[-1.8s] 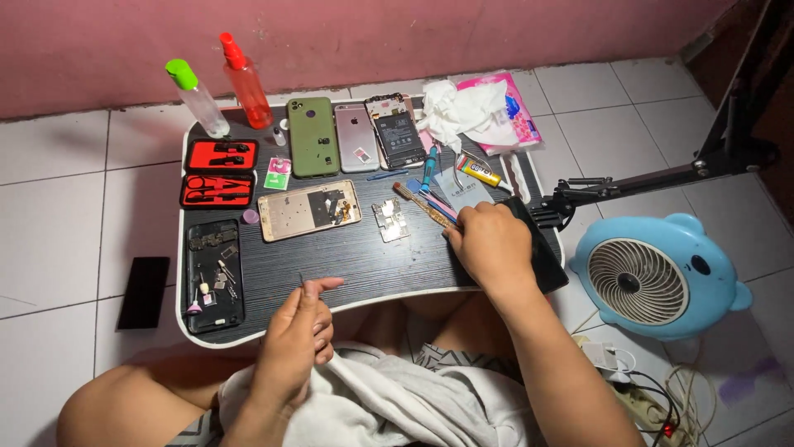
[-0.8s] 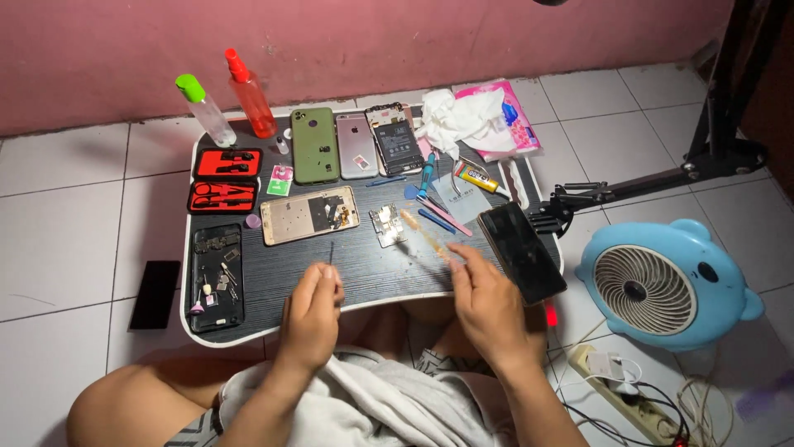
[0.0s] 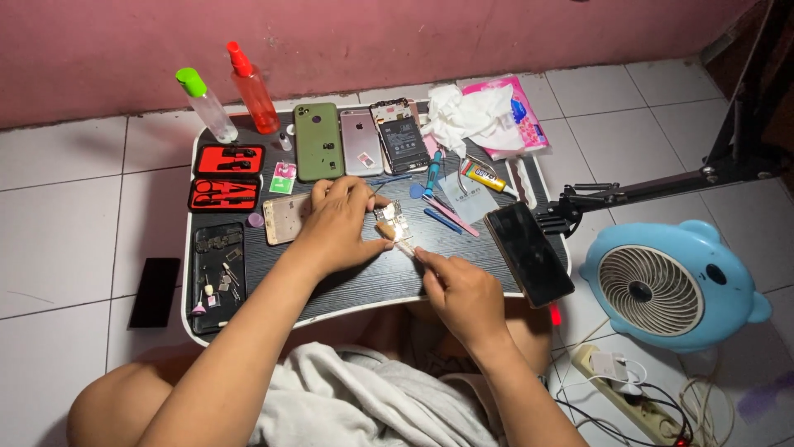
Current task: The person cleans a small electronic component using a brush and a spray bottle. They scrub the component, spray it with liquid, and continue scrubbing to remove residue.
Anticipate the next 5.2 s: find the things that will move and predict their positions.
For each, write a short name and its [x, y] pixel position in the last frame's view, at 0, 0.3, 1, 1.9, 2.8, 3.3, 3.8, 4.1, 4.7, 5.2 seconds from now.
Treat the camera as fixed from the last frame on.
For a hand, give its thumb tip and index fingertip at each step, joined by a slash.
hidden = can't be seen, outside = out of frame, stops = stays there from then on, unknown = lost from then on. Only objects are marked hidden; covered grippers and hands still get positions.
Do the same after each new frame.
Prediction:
orange toothbrush: [414, 255] [428, 256] [426, 252] [459, 195] stops
blue plastic pry tool: [442, 220] [442, 220] [442, 220] [442, 220] [442, 220] [442, 220] [427, 227] [427, 210] [418, 228] [418, 228]
thin metal tweezers: [376, 190] [379, 197] [382, 196] [381, 228] stops
left hand: [388, 250]/[369, 213] [388, 250]/[371, 219] [389, 250]/[373, 219] [390, 255]/[369, 245] stops
right hand: [428, 271]/[420, 258] [442, 277]/[434, 263] [437, 276]/[431, 258] [452, 220]/[454, 214] [441, 229]/[440, 227] [445, 218]/[444, 214] [438, 233]/[441, 225] [432, 227]/[435, 206] [421, 234]/[419, 226] [416, 235]/[413, 229]

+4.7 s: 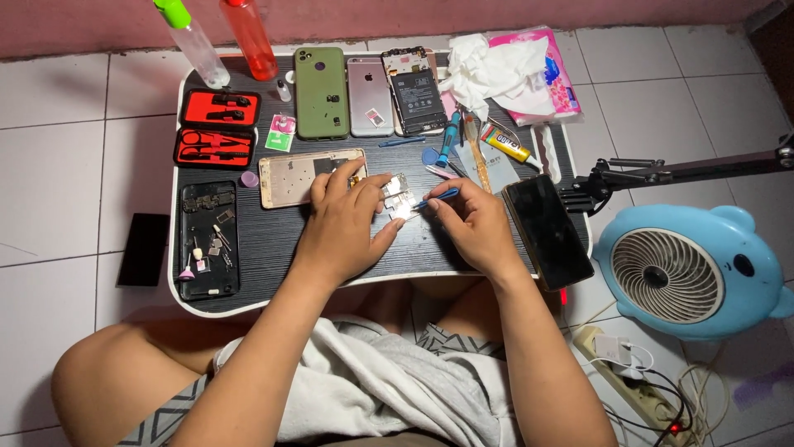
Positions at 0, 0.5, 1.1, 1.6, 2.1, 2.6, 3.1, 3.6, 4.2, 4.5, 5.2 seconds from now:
blue plastic pry tool: [437, 199] [437, 200] [435, 200] [433, 200] [437, 202] [435, 200] [437, 200] [478, 173] stops
thin metal tweezers: [390, 196] [390, 197] [390, 197] [391, 196] [389, 195] [389, 195] [390, 195] [401, 232] [416, 285] [432, 246] [441, 213]
left hand: [397, 221]/[379, 214] [396, 222]/[378, 214] [396, 221]/[378, 213] [396, 222]/[378, 213] [398, 221]/[378, 213] [398, 221]/[378, 212] [398, 221]/[378, 211] [380, 202]/[380, 217] [414, 280]/[436, 288] [439, 250]/[458, 246] [409, 220]/[393, 177]
right hand: [435, 204]/[433, 195] [430, 205]/[427, 198] [429, 206]/[426, 199] [433, 201]/[428, 197] [437, 198]/[435, 196] [436, 200]/[434, 199] [439, 198]/[437, 198] [440, 210]/[437, 203] [438, 314]/[417, 343] [452, 266]/[446, 259] [444, 216]/[440, 212]

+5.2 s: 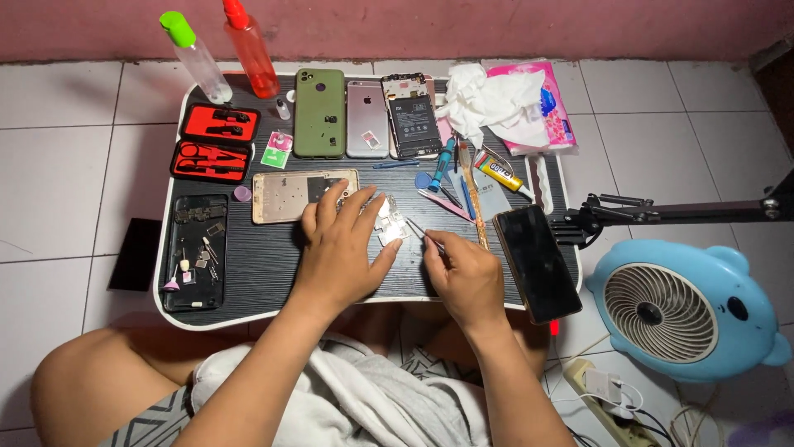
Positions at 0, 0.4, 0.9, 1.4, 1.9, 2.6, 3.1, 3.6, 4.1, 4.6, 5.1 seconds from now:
left hand: [395, 243]/[381, 200] [390, 242]/[385, 205] [389, 243]/[394, 218] stops

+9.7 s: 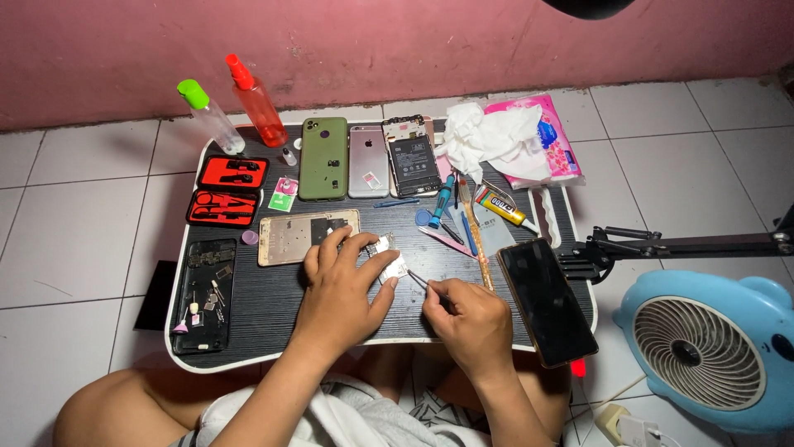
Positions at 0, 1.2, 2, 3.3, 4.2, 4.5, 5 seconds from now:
right hand: [433, 291]/[434, 290] [433, 292]/[435, 291] [433, 293]/[434, 292] [428, 296]/[428, 292] [420, 296]/[423, 298] [422, 296]/[424, 301] [426, 296]/[426, 304]

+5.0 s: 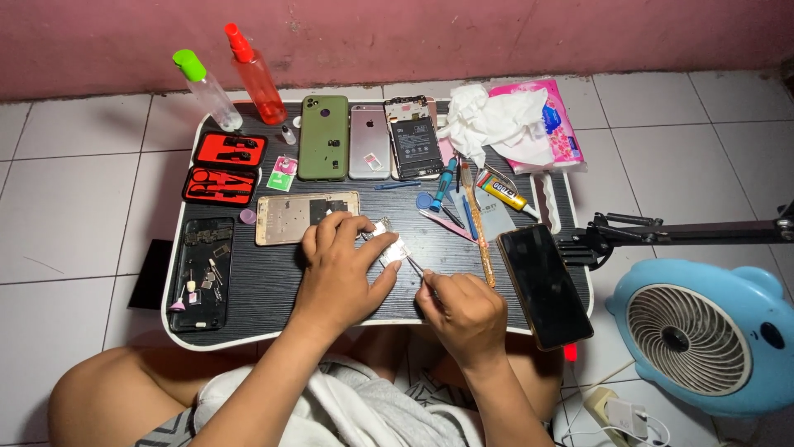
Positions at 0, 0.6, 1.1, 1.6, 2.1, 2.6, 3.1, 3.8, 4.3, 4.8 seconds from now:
thin metal tweezers: [423, 273] [419, 270] [418, 270] [423, 269] [423, 268] [424, 270] [425, 268] [431, 259] [423, 264] [415, 266]
left hand: [394, 264]/[393, 241] [395, 264]/[393, 240] [395, 265]/[393, 241] [394, 264]/[394, 240] [394, 264]/[395, 240] [392, 264]/[393, 244] [393, 264]/[393, 244] [384, 267]/[393, 252] [369, 262]/[382, 245] [387, 271]/[385, 229]
right hand: [426, 278]/[427, 286] [421, 275]/[426, 281] [420, 275]/[423, 273] [426, 274]/[431, 276] [426, 273]/[430, 273] [429, 274]/[429, 277] [430, 274]/[430, 278] [437, 264]/[434, 264] [425, 267]/[425, 264] [414, 269]/[420, 269]

